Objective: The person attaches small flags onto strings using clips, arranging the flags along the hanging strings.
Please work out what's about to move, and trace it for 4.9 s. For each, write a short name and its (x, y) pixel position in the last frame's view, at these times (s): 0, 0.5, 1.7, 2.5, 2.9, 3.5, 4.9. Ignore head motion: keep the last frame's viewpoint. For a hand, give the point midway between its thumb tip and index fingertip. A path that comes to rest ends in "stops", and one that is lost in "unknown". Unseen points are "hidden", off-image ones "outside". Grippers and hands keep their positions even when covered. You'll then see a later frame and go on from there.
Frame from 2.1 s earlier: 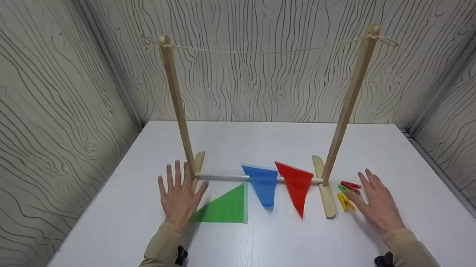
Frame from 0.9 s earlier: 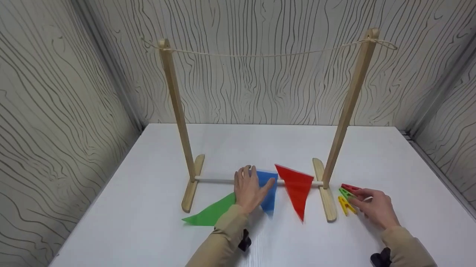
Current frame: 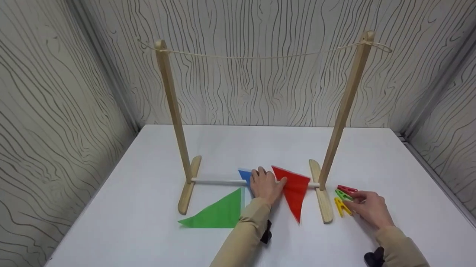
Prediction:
red triangular flag: (294, 189) (294, 189) (289, 177) (291, 172) (293, 162) (289, 154) (295, 128)
green clothespin: (343, 196) (343, 196) (344, 192) (346, 173) (346, 162) (348, 149) (357, 111)
left hand: (284, 185) (286, 187) (287, 174) (286, 166) (291, 159) (291, 149) (294, 118)
right hand: (353, 206) (353, 207) (353, 203) (355, 180) (354, 172) (357, 159) (374, 114)

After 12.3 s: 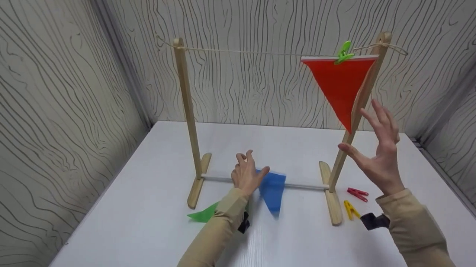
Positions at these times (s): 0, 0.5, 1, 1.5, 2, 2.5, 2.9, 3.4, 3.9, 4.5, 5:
left hand: (266, 165) (266, 176) (264, 178) (264, 180) (265, 181) (266, 177) (268, 177) (271, 178) (265, 184) (254, 185) (263, 188)
right hand: (355, 136) (359, 176) (358, 197) (355, 211) (353, 217) (354, 221) stops

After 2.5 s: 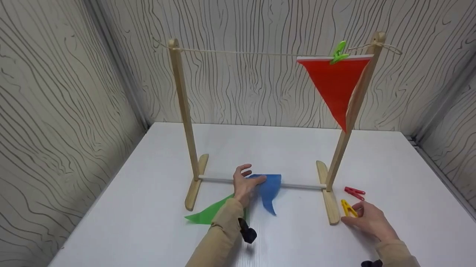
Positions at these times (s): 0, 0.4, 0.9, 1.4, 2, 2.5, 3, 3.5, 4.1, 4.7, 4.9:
blue triangular flag: (268, 189) (271, 187) (271, 186) (267, 192) (261, 193) (262, 195) (257, 188) (258, 183) (255, 175) (252, 167) (252, 165)
yellow clothespin: (349, 208) (349, 208) (348, 208) (348, 209) (347, 209) (347, 209) (348, 208) (349, 200) (346, 193) (347, 179) (347, 177)
left hand: (264, 177) (266, 177) (269, 178) (263, 185) (252, 185) (260, 188) (259, 181) (254, 172) (252, 165) (250, 159) (249, 155)
right hand: (352, 220) (353, 221) (353, 220) (354, 221) (353, 221) (352, 221) (355, 219) (357, 211) (353, 204) (351, 189) (351, 187)

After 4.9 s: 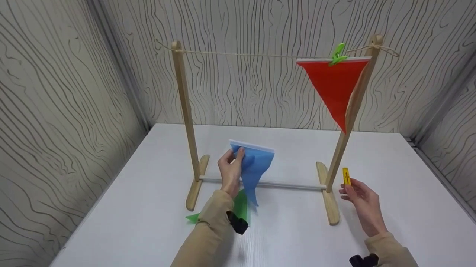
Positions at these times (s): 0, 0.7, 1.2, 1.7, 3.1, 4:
blue triangular flag: (252, 165) (253, 160) (253, 153) (255, 145) (259, 123) (261, 109)
yellow clothespin: (347, 177) (350, 167) (356, 158) (356, 145) (337, 105) (314, 73)
left hand: (250, 156) (251, 147) (248, 138) (248, 132) (248, 111) (248, 94)
right hand: (351, 188) (357, 178) (365, 168) (369, 155) (354, 110) (332, 75)

